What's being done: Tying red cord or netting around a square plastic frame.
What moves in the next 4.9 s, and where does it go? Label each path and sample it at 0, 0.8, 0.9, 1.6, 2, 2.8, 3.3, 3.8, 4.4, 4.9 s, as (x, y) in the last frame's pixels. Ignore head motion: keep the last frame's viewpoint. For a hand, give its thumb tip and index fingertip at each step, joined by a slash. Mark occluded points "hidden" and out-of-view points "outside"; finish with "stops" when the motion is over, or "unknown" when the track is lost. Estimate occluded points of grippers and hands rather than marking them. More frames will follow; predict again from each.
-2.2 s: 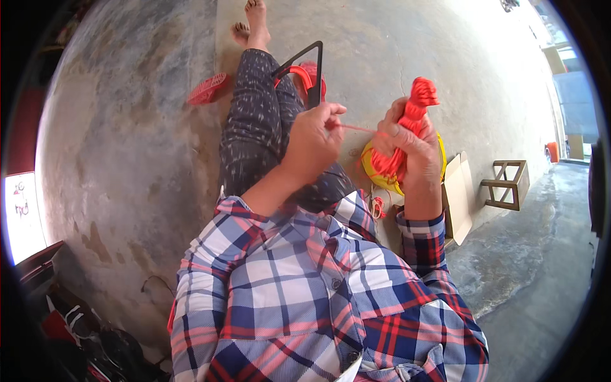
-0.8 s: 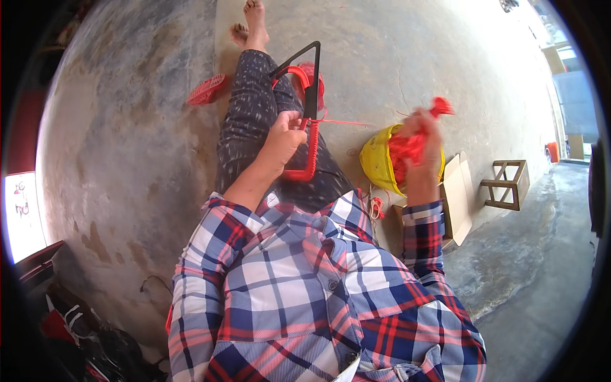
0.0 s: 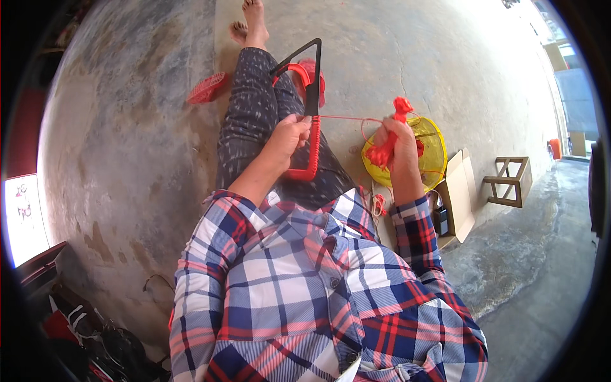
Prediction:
square black frame with inner ring, partly wrapped in red cord: (296, 110) (319, 96) (320, 87) (247, 142) (251, 144) (241, 152) (235, 156) (238, 155) stops
bundle of red cord: (391, 134) (395, 167) (395, 167) (381, 164) (330, 164) (329, 175) (373, 138) (266, 156) (278, 182) (347, 140)
left hand: (310, 119)/(314, 124) (358, 159)/(344, 134) (365, 157)/(348, 131) (306, 155)/(294, 154) (300, 145)/(299, 156) (295, 165)/(288, 175) (282, 159)/(284, 167) (267, 156)/(280, 158) (293, 185)/(292, 175) (279, 177)/(282, 153)
right hand: (388, 119)/(389, 126) (393, 153)/(392, 157) (396, 151)/(395, 155) (377, 150)/(374, 141) (313, 154)/(306, 154) (311, 167)/(313, 174) (375, 125)/(372, 119) (321, 139)/(319, 137) (311, 207)/(296, 200) (366, 135)/(363, 142)

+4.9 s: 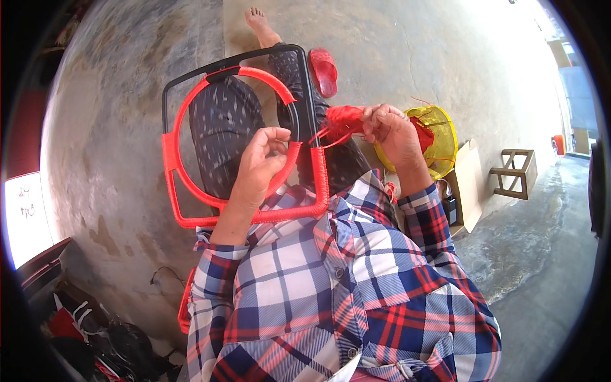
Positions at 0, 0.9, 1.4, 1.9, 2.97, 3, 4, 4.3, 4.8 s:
square black frame with inner ring, partly wrapped in red cord: (243, 139) (227, 147) (215, 150) (214, 148) (229, 139) (230, 138) (223, 141) stops
bundle of red cord: (355, 120) (343, 113) hidden hidden (386, 102) (385, 101) (301, 133) (304, 140) (285, 141)
left hand: (285, 160)/(287, 134) (284, 165)/(280, 141) (275, 163)/(275, 142) (272, 159)/(274, 142) (291, 158)/(298, 141) (292, 160)/(300, 144) (288, 141)/(283, 134) (295, 149)/(283, 151) (271, 138)/(281, 143)
right hand: (375, 115)/(371, 123) (345, 105)/(342, 104) (320, 105)/(318, 104) (313, 106)/(307, 102) (398, 93)/(383, 94) (398, 92)/(382, 93) (301, 157)/(295, 142) (301, 161)/(297, 140) (304, 163)/(299, 136)

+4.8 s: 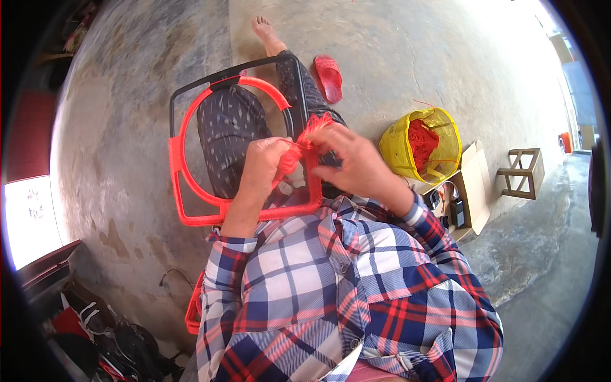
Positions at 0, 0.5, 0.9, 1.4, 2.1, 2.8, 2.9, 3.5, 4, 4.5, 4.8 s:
bundle of red cord: (301, 145) (324, 136) (441, 111) (368, 142) (455, 133) (321, 176) (304, 171) (299, 152) (421, 96) (348, 149) (369, 158)
left hand: (288, 143)/(297, 147) (280, 132)/(286, 144) (291, 141)/(288, 129) (301, 142)/(297, 149) (296, 150)/(300, 148) (301, 185)/(296, 168) (288, 169)/(286, 161) (299, 155)/(291, 152) (287, 146)/(285, 135) (308, 147)/(299, 154) (303, 140)/(299, 147)
right hand: (318, 165)/(313, 139) (315, 150)/(309, 129) (458, 91)/(445, 80) (354, 134)/(355, 125) (466, 112)/(458, 110) (333, 127)/(328, 103) (336, 125)/(328, 101) (299, 170)/(302, 154) (451, 78)/(442, 75) (328, 143)/(334, 149) (360, 151)/(366, 157)

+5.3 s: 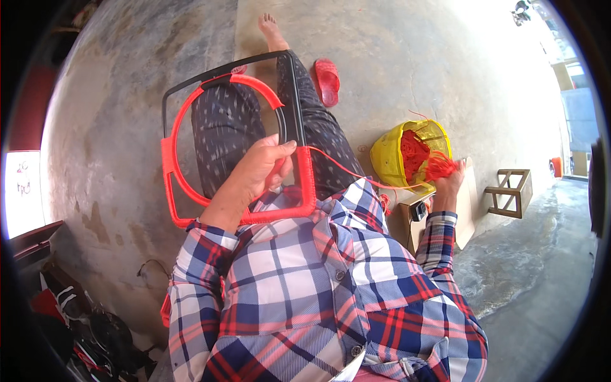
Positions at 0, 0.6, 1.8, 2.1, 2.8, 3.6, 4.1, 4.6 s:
bundle of red cord: (443, 168) (273, 140) (447, 148) (342, 151) (322, 175) (303, 127) (424, 142) (343, 157)
left hand: (295, 143)/(291, 148) (268, 145)/(279, 136) (296, 145)/(290, 151) (297, 145)/(289, 153) (287, 170)/(289, 150) (280, 155)/(277, 146) (279, 147)/(279, 138) (296, 145)/(291, 152)
right hand: (456, 154)/(448, 148) (317, 141)/(312, 129) (456, 132)/(453, 130) (327, 147)/(325, 140) (343, 175)/(328, 165) (300, 136)/(298, 130) (429, 121)/(425, 123) (326, 157)/(328, 157)

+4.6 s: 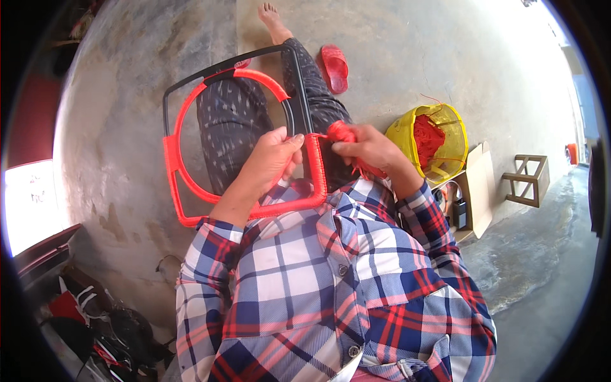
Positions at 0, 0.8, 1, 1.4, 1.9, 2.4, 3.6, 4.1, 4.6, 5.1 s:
bundle of red cord: (351, 147) (391, 140) (351, 93) (280, 132) (285, 100) (354, 123) (487, 134) (326, 151) (274, 125) (417, 128)
left hand: (302, 137)/(297, 144) (294, 133)/(296, 143) (268, 121)/(284, 126) (263, 121)/(277, 114) (283, 137)/(286, 126) (285, 139)/(296, 134) (276, 124)/(292, 133) (274, 117)/(299, 123) (285, 132)/(276, 121) (279, 126)/(281, 118)
right hand: (334, 148)/(336, 148) (381, 129)/(383, 123) (352, 97)/(349, 80) (289, 130)/(275, 122) (322, 138)/(322, 128) (393, 111)/(379, 106) (495, 118)/(495, 119) (329, 163)/(318, 136) (290, 137)/(277, 111) (414, 108)/(407, 113)

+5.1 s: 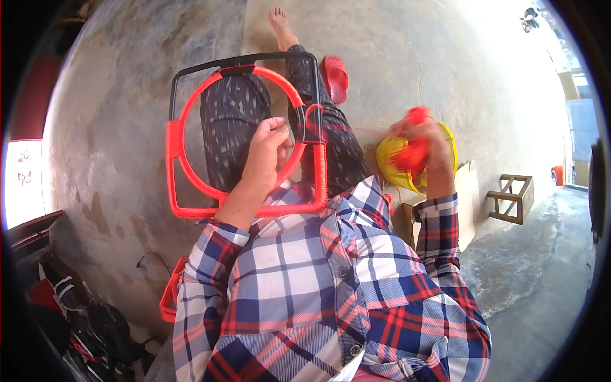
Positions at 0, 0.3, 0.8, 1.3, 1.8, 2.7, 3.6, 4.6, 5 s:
square black frame with inner ring, partly wrapped in red cord: (246, 136) (247, 135) (246, 134) (246, 132) (257, 135) (250, 142) (246, 144) (262, 144) (257, 144)
bundle of red cord: (414, 141) (395, 136) (372, 170) (376, 175) (446, 155) (299, 117) (407, 158) (428, 170) (422, 167)
left hand: (283, 129)/(285, 121) (289, 142)/(298, 124) (289, 141)/(293, 142) (293, 141)/(291, 142) (302, 148)/(300, 147) (294, 157)/(298, 133) (295, 149)/(305, 142) (331, 161)/(334, 161) (330, 157)/(330, 160)
right hand: (412, 123)/(405, 127) (387, 122)/(380, 118) (357, 168)/(363, 172) (360, 173)/(368, 180) (456, 142)/(448, 142) (333, 149)/(335, 137) (438, 120)/(418, 122) (424, 147)/(418, 144) (420, 145)/(414, 142)

